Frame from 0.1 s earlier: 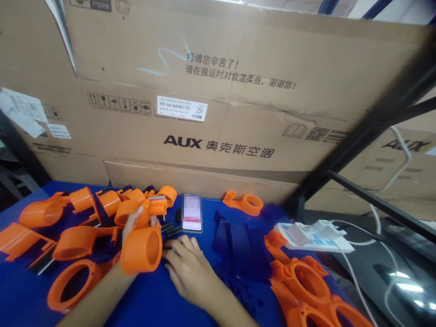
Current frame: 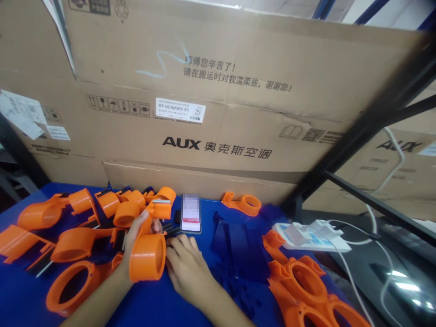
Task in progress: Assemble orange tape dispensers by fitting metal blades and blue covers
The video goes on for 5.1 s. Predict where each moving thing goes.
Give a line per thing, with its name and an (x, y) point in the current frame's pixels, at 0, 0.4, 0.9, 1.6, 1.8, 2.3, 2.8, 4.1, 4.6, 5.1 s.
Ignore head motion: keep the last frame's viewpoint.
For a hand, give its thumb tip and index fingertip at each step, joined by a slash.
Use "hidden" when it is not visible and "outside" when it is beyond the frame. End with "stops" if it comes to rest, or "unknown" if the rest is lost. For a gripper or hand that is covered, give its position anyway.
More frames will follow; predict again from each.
large orange tape dispenser: (149, 243) (158, 257) (173, 265) (173, 276) (174, 278) (174, 280) (176, 279) (177, 270) stops
metal blade: (161, 202) (173, 210) (182, 218) (180, 226) (182, 229) (184, 231) (184, 230) (171, 223) (175, 226) (175, 226)
black roller: hidden hidden (190, 227) (179, 233) (181, 235) (183, 238) (183, 236) (171, 230) (175, 234) (175, 233)
blue side cover: hidden hidden hidden hidden hidden hidden (217, 220) (189, 234) stops
left hand: (150, 210)/(154, 226) (161, 222)/(168, 218) (178, 231)/(177, 216) (180, 232)/(179, 231) (182, 234)/(179, 236) (183, 236)/(181, 235) (182, 234)/(181, 236) (181, 233)/(178, 229) (184, 237)/(180, 229) (183, 237)/(180, 228)
right hand: (169, 261)/(164, 256) (172, 252)/(167, 247) (196, 234)/(191, 220) (202, 230)/(195, 222) (213, 223)/(218, 209) (215, 221)/(213, 213) (216, 218)/(210, 213) (194, 238)/(188, 236) (195, 245)/(196, 250) (193, 242)/(193, 245)

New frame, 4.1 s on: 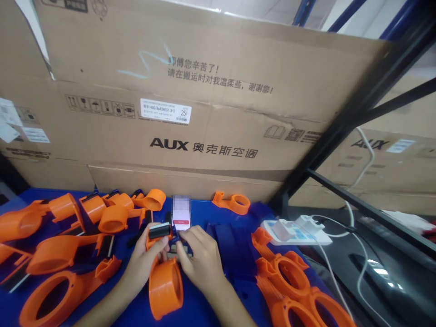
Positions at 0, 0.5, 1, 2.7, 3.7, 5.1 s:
large orange tape dispenser: (163, 273) (166, 275) (164, 276) (162, 300) (153, 270) (156, 281)
black roller: (159, 233) (162, 236) (162, 235) (164, 248) hidden hidden
blue side cover: (176, 236) (178, 240) (178, 236) (175, 260) (149, 229) (159, 240)
left hand: (168, 236)/(166, 231) (171, 239)/(168, 231) (170, 239)/(167, 230) (170, 263)/(173, 223) (146, 227)/(165, 217) (156, 233)/(173, 226)
right hand: (181, 239)/(176, 238) (183, 247)/(183, 251) (180, 244)/(180, 246) (174, 257)/(173, 223) (201, 219)/(194, 215) (218, 231)/(212, 212)

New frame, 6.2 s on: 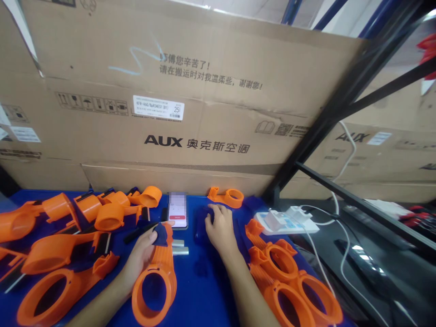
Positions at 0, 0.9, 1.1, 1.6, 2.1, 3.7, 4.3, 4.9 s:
large orange tape dispenser: (157, 272) (166, 262) (170, 256) (171, 252) (156, 235) (98, 326) (93, 286) (83, 296)
metal blade: hidden hidden hidden hidden hidden (137, 325) (123, 285) (118, 289)
black roller: hidden hidden hidden hidden hidden (128, 326) (116, 285) (112, 279)
blue side cover: (161, 234) (159, 227) (157, 223) (153, 221) hidden hidden hidden hidden
blue rectangular cover: (201, 223) (189, 216) (178, 229) (172, 229) (170, 236) (110, 325) hidden hidden
left hand: (158, 229)/(168, 220) (158, 226)/(163, 216) (156, 224)/(158, 212) (154, 224)/(155, 212) (153, 232)/(148, 209) (96, 307)/(135, 269) (97, 273)/(110, 262) (99, 291)/(118, 282)
right hand: (211, 213)/(207, 204) (191, 223)/(187, 204) (180, 241)/(174, 218) (177, 240)/(171, 219) (172, 251)/(167, 222) (186, 232)/(179, 237) (200, 227)/(207, 209) (206, 220)/(209, 206)

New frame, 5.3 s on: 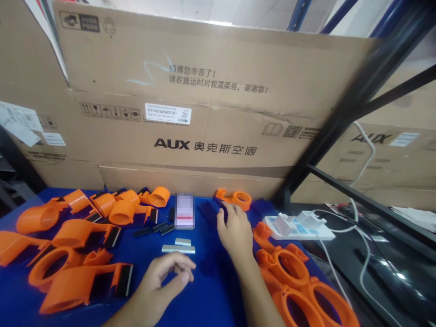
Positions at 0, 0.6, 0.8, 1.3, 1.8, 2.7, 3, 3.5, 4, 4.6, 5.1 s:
blue rectangular cover: (211, 213) (177, 224) (167, 234) (220, 217) hidden hidden (235, 230) stops
small orange tape dispenser: (234, 199) (234, 199) (234, 199) (234, 199) (234, 199) (236, 192) (182, 217) (169, 234) (158, 252) (165, 268) (166, 270)
short metal blade: (183, 242) (183, 242) (183, 242) (183, 242) (183, 242) (183, 242) (183, 242) (182, 241) (182, 241) (191, 226) (189, 228)
left hand: (186, 273)/(192, 270) (173, 234)/(176, 224) (162, 232)/(169, 224) (185, 260)/(189, 261) (187, 265)/(192, 268) (186, 264)/(193, 261) (178, 249)/(172, 219) (166, 231)/(167, 219) (158, 234)/(158, 235) (170, 234)/(169, 231) (171, 235)/(171, 226)
right hand: (223, 209)/(222, 201) (190, 216)/(182, 220) (176, 228)/(173, 235) (226, 213)/(227, 209) (229, 206)/(235, 199) (240, 197)/(244, 196) (199, 217)/(204, 223) (185, 232)/(180, 245) (189, 245)/(185, 242) (198, 223)/(196, 232) (197, 222)/(196, 233)

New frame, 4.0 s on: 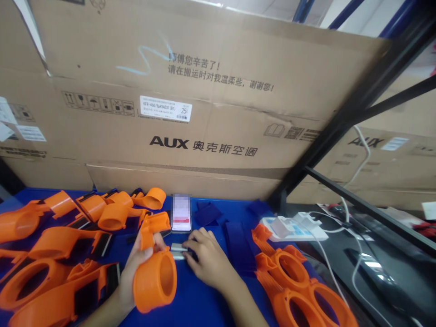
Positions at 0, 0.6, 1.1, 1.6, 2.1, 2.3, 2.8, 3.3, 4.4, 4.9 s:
small orange tape dispenser: (154, 263) (162, 280) (163, 282) (160, 283) (162, 286) (166, 284) (165, 283) (163, 284) stops
short metal blade: (179, 247) (189, 232) (188, 234) (187, 234) (181, 234) (184, 235) (173, 233) (171, 232) (167, 232) (168, 232)
left hand: (154, 244)/(155, 244) (167, 242)/(165, 237) (169, 243)/(168, 231) (168, 241)/(173, 230) (172, 244)/(174, 231) (172, 244)/(171, 229) (170, 244)/(164, 225) (170, 244)/(169, 230) (168, 244)/(167, 237) (168, 242)/(167, 236)
right hand: (187, 251)/(183, 248) (198, 229)/(196, 239) (197, 229)/(195, 240) (197, 230)/(194, 237) (193, 234)/(189, 235) (196, 232)/(195, 239) (186, 247)/(176, 237) (212, 289)/(200, 245) (191, 261)/(186, 252) (192, 251)/(189, 255)

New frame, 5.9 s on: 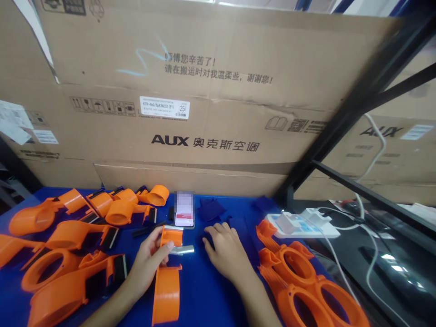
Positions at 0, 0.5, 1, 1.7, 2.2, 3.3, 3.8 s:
small orange tape dispenser: (167, 276) (165, 300) (162, 276) (171, 275) (161, 276) stops
short metal blade: (173, 228) (186, 263) (169, 227) (170, 229) (165, 229) stops
black roller: hidden (161, 227) (184, 217) (168, 236) stops
left hand: (174, 239)/(174, 230) (175, 284)/(184, 256) (170, 238)/(170, 236) (173, 241)/(175, 238) (167, 229)/(166, 244) (167, 230)/(168, 242) (166, 229)/(168, 241)
right hand: (206, 236)/(204, 232) (170, 237)/(165, 226) (187, 224)/(181, 214) (179, 243)/(168, 232) (199, 239)/(196, 227) (183, 233)/(175, 225) (177, 238)/(174, 218)

